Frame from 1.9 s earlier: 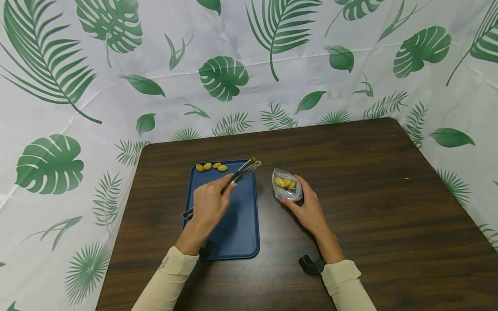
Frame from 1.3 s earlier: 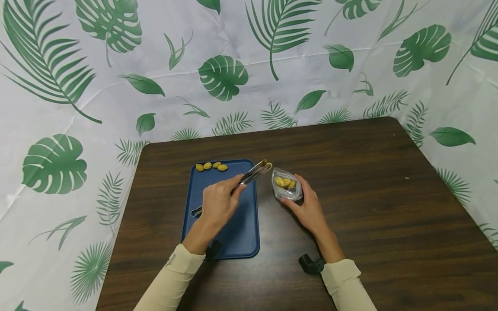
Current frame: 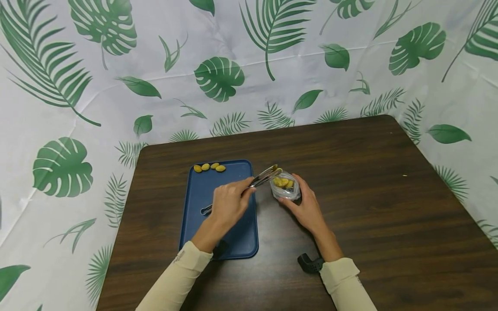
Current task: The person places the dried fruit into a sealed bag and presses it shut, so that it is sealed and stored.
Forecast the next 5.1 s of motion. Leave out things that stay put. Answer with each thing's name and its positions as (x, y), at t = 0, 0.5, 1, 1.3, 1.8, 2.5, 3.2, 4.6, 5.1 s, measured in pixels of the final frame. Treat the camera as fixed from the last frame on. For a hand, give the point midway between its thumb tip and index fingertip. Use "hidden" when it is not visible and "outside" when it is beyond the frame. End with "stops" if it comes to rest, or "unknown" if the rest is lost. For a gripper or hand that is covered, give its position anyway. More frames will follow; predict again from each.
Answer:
metal tongs: (248, 186) (240, 184) (229, 184) (222, 183) (216, 183) (209, 184) (205, 185) stops
left hand: (259, 184) (251, 180) (239, 180) (234, 178) (226, 178) (218, 179) (215, 179) stops

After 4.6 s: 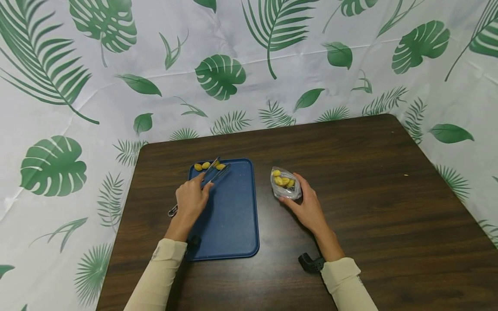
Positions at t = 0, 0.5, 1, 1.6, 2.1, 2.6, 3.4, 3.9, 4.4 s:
metal tongs: (202, 184) (203, 186) (201, 186) (196, 185) (196, 184) (200, 184) (208, 186) (211, 186) (216, 187)
yellow dried fruit: (221, 167) (224, 167) (223, 167) (220, 160) (221, 158) (226, 158) (235, 160) (240, 161) (246, 163)
left hand: (211, 177) (212, 180) (209, 181) (204, 179) (204, 178) (209, 179) (217, 182) (221, 182) (226, 183)

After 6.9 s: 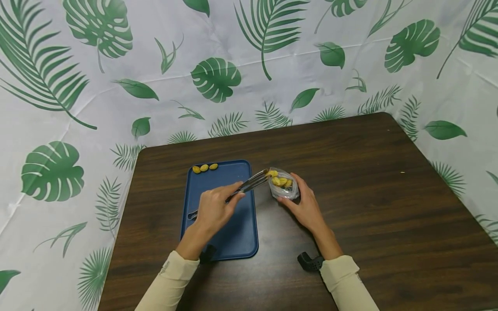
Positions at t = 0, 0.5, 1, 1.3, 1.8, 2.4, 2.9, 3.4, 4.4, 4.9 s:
metal tongs: (237, 190) (240, 192) (243, 191) (243, 191) (231, 190) (223, 188) (222, 188) (216, 186) (204, 185) (201, 186)
yellow dried fruit: (272, 174) (275, 174) (275, 176) (277, 187) stops
left hand: (247, 189) (251, 190) (254, 190) (253, 189) (242, 186) (233, 185) (232, 185) (227, 183) (214, 180) (211, 179)

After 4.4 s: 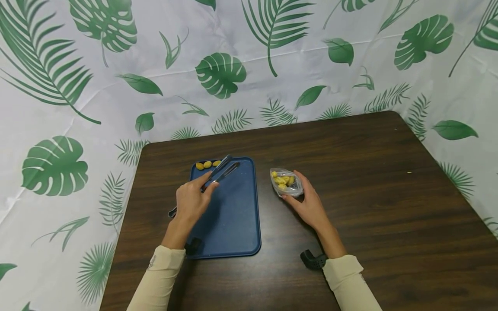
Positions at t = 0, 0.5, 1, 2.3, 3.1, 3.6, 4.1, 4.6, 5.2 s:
metal tongs: (208, 183) (204, 183) (201, 182) (198, 179) stops
left hand: (218, 177) (214, 177) (211, 175) (207, 173) stops

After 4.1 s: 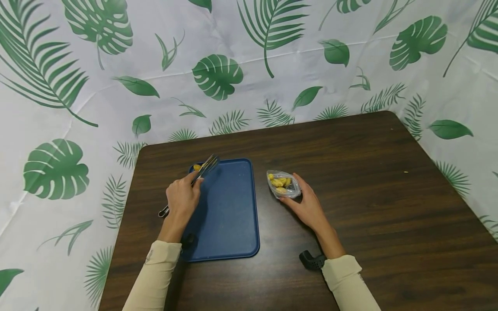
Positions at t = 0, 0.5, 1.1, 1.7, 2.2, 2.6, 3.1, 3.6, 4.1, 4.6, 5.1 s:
metal tongs: (194, 181) (193, 181) (195, 181) (199, 182) (201, 183) (204, 184) (208, 184) (212, 185) (215, 185) (220, 186) (224, 188)
yellow dried fruit: (214, 160) (214, 157) (218, 157) (222, 159) (225, 160) (229, 161) (235, 162) (238, 162) (243, 163) (248, 165) (252, 167)
left hand: (203, 174) (203, 173) (205, 174) (209, 176) (212, 177) (215, 177) (220, 179) (222, 180) (227, 181) (230, 182) (234, 184)

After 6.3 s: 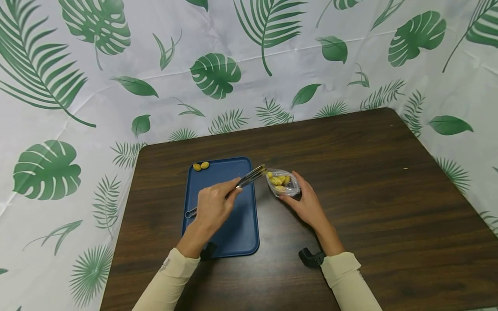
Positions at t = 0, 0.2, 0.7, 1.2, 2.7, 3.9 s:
metal tongs: (232, 187) (235, 187) (240, 188) (249, 188) (233, 183) (219, 181)
yellow dried fruit: (261, 169) (265, 170) (270, 171) (279, 174) (288, 184) (288, 184)
left hand: (244, 184) (247, 184) (253, 185) (260, 186) (244, 180) (229, 176)

